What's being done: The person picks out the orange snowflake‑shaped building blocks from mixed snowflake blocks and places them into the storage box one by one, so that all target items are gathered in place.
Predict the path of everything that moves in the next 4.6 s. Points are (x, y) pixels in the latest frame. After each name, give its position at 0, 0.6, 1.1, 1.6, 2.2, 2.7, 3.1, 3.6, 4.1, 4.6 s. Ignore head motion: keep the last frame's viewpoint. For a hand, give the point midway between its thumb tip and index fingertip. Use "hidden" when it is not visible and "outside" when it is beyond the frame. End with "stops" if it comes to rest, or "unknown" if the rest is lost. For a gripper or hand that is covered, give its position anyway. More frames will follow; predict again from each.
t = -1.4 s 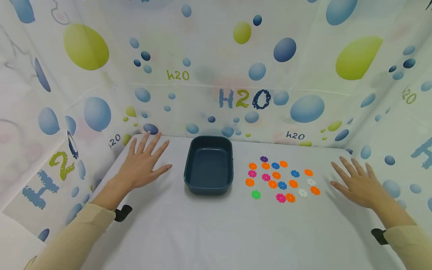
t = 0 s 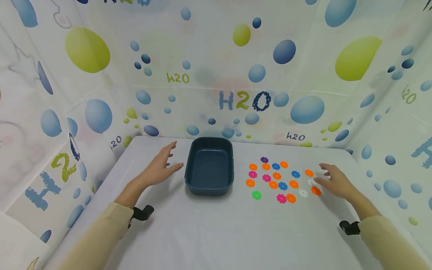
orange snowflake block: (309, 173) (309, 173) (309, 173) (308, 174) (308, 173) (304, 170) (292, 168) (271, 167) (252, 169) (239, 170)
left hand: (174, 153) (180, 155) (182, 161) stops
right hand: (311, 173) (308, 174) (306, 175) (305, 175) (305, 172) (300, 169) (289, 166) (268, 166) (249, 167) (235, 168)

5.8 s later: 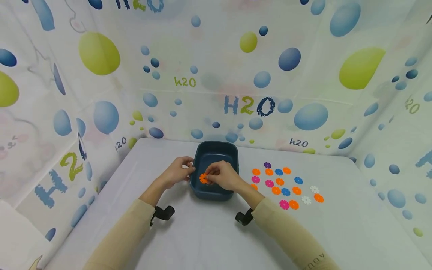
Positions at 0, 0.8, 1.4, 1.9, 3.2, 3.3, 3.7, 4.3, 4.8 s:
right hand: (200, 177) (198, 180) (198, 180) (197, 179) (236, 179) (242, 180) (262, 181) (293, 181) (312, 188)

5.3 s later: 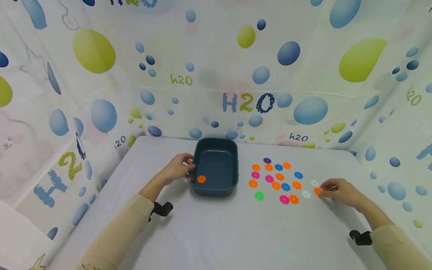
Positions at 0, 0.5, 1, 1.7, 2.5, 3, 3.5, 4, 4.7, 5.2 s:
orange snowflake block: (318, 192) (318, 192) (318, 193) (318, 192) (292, 179) (276, 170) (256, 167) (241, 167) (222, 168) (211, 168)
right hand: (315, 191) (314, 193) (314, 192) (313, 189) (288, 176) (273, 168) (253, 164) (238, 165) (219, 165) (208, 167)

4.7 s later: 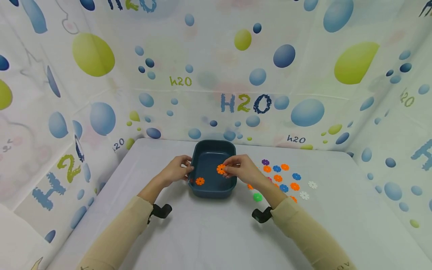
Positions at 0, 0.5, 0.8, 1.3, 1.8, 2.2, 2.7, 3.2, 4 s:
orange snowflake block: (221, 170) (210, 171) (205, 171) (202, 172) stops
right hand: (218, 167) (207, 169) (202, 169) (199, 170) (198, 170) (197, 171) (197, 172) (197, 173) (201, 169)

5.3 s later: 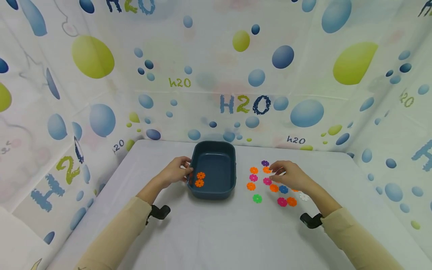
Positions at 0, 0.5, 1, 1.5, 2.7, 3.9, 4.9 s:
orange snowflake block: (295, 190) (295, 190) (295, 190) (294, 187) (294, 186) (255, 172) (218, 171)
right hand: (263, 175) (280, 179) (291, 188) (291, 189) (292, 184) (254, 173) (215, 171)

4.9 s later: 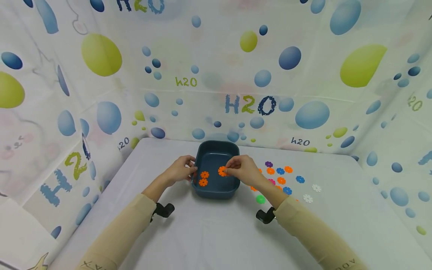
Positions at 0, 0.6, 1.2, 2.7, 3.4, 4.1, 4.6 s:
orange snowflake block: (223, 171) (208, 167) (208, 165) (205, 169) stops
right hand: (220, 170) (205, 166) (205, 165) (203, 167) (206, 164) (227, 170) (248, 176)

